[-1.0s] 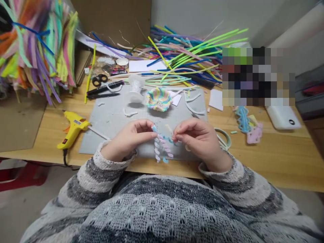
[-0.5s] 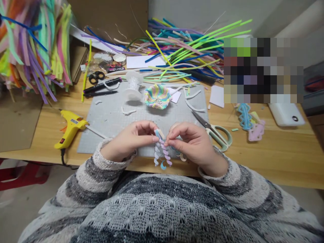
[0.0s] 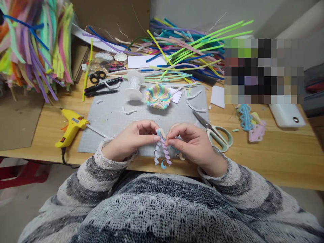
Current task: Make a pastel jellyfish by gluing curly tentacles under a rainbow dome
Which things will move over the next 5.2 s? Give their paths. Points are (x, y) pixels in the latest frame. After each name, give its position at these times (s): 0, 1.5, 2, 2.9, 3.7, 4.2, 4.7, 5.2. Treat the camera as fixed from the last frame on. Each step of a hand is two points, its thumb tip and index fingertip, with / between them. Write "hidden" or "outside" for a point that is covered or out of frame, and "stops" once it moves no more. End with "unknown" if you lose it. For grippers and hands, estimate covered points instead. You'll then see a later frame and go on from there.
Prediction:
left hand: (163, 139)/(162, 135) (165, 134)/(159, 131) (165, 134)/(160, 132) (164, 136)/(161, 133) (164, 136)/(159, 132) (161, 135)/(159, 132) (165, 146)/(167, 144) (164, 140)/(163, 139)
right hand: (167, 142)/(168, 140) (169, 138)/(164, 136) (170, 141)/(164, 140) (169, 143)/(164, 141) (170, 145)/(160, 141) (174, 144)/(166, 139) (165, 147)/(163, 141) (172, 141)/(163, 138)

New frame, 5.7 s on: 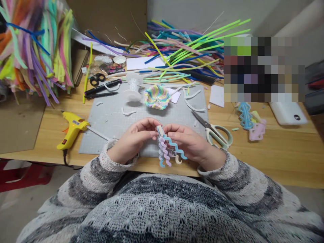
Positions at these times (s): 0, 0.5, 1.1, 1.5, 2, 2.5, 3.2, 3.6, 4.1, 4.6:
bunch of curly pastel pipe-cleaner tentacles: (166, 146) (163, 145) (162, 145) (162, 143) (159, 139) (156, 127) (161, 127) stops
left hand: (159, 133)/(161, 127) (163, 136)/(160, 130) (163, 142)/(161, 138) (161, 141)/(160, 136) (155, 130)/(154, 130) (162, 119)/(154, 116) (167, 117)/(158, 115) stops
right hand: (167, 136)/(163, 134) (163, 139)/(164, 133) (163, 143)/(162, 135) (168, 138)/(164, 129) (175, 125)/(170, 122) (169, 131)/(170, 129) (167, 129)/(167, 128) (172, 126)/(171, 126) (169, 130)/(169, 129) (170, 130)/(170, 130)

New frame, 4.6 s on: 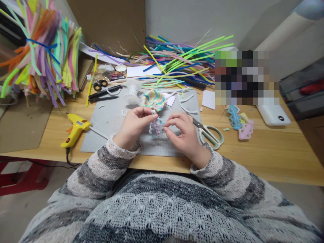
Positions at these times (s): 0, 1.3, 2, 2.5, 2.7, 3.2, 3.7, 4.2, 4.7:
bunch of curly pastel pipe-cleaner tentacles: (156, 126) (160, 136) (161, 140) (164, 140) (165, 139) (166, 137) (166, 138) (166, 138) (166, 134)
left hand: (160, 117)/(154, 115) (164, 126)/(161, 123) (166, 137)/(166, 118) (167, 134)/(166, 115) (167, 131)/(165, 118) (168, 129)/(164, 126) (166, 127)/(166, 129) (162, 124)/(159, 130) (172, 131)/(167, 123)
right hand: (165, 128)/(165, 129) (164, 130)/(164, 130) (162, 133)/(160, 129) (164, 129)/(164, 130) (164, 127)/(165, 129) (167, 125)/(166, 125) (166, 125)/(165, 127) (167, 125)/(166, 126) (170, 125)/(170, 123)

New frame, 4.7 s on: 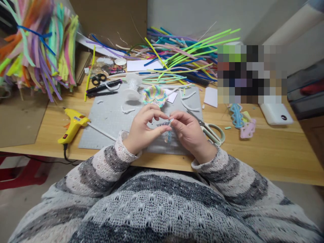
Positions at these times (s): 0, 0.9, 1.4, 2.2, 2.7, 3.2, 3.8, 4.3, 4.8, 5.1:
bunch of curly pastel pipe-cleaner tentacles: (167, 132) (168, 132) (167, 133) (170, 130) (166, 123) (167, 127) (167, 128) (161, 123) (153, 124) (155, 120)
left hand: (173, 128)/(168, 120) (169, 124)/(165, 125) (159, 110)/(154, 112) (160, 110)/(150, 117) (170, 132)/(169, 119) (171, 134)/(171, 130) (169, 133)/(168, 130) (155, 113)/(156, 115) (141, 100)/(145, 113) (144, 100)/(149, 106)
right hand: (171, 122)/(172, 120) (170, 120)/(170, 119) (174, 119)/(171, 119) (177, 115)/(174, 115) (170, 128)/(169, 125) (167, 130)/(170, 122) (174, 124)/(174, 119) (191, 107)/(186, 108) (187, 108)/(183, 108) (185, 108)/(181, 110)

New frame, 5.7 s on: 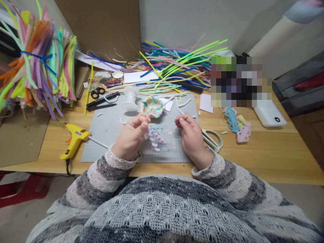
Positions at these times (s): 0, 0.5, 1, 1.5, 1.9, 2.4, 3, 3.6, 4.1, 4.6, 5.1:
bunch of curly pastel pipe-cleaner tentacles: (155, 136) (156, 138) (158, 141) (158, 143) (159, 145) (160, 145) (162, 145) (164, 142) (164, 147) (159, 142) (155, 134)
left hand: (148, 124)/(147, 128) (152, 126)/(152, 127) (161, 132)/(158, 132) (161, 130)/(158, 132) (162, 131)/(159, 133) (162, 131)/(160, 133) (164, 134)/(165, 134) (165, 138)/(167, 126) (167, 147)/(169, 139) (157, 130)/(158, 130) (153, 130)/(155, 127)
right hand: (180, 119)/(176, 121) (178, 120)/(175, 122) (163, 142)/(163, 137) (162, 141)/(163, 140) (163, 140)/(165, 140) (165, 140)/(165, 140) (165, 136)/(163, 133) (165, 137)/(165, 134) (164, 146)/(163, 142) (179, 119)/(173, 122) (181, 118)/(177, 119)

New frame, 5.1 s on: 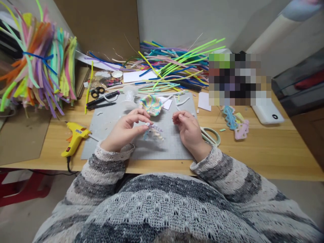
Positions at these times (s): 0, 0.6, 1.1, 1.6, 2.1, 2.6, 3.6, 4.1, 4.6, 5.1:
bunch of curly pastel pipe-cleaner tentacles: (153, 132) (156, 134) (151, 133) (151, 133) (151, 133) (151, 133) (151, 133) (151, 133) (152, 131) (153, 141)
left hand: (151, 127)/(153, 124) (158, 131)/(160, 128) (156, 133)/(157, 124) (127, 127)/(119, 127) (137, 156)/(130, 163) (151, 170)/(145, 180) (127, 144)/(123, 138) (152, 130)/(151, 122) (149, 128)/(150, 124) (153, 128)/(153, 129)
right hand: (178, 115)/(175, 117) (177, 116)/(174, 118) (176, 116)/(173, 118) (176, 116)/(173, 119) (167, 135)/(164, 136) (151, 178)/(152, 178) (186, 133)/(186, 139) (163, 116)/(157, 116) (162, 122)/(157, 123) (160, 127)/(156, 124)

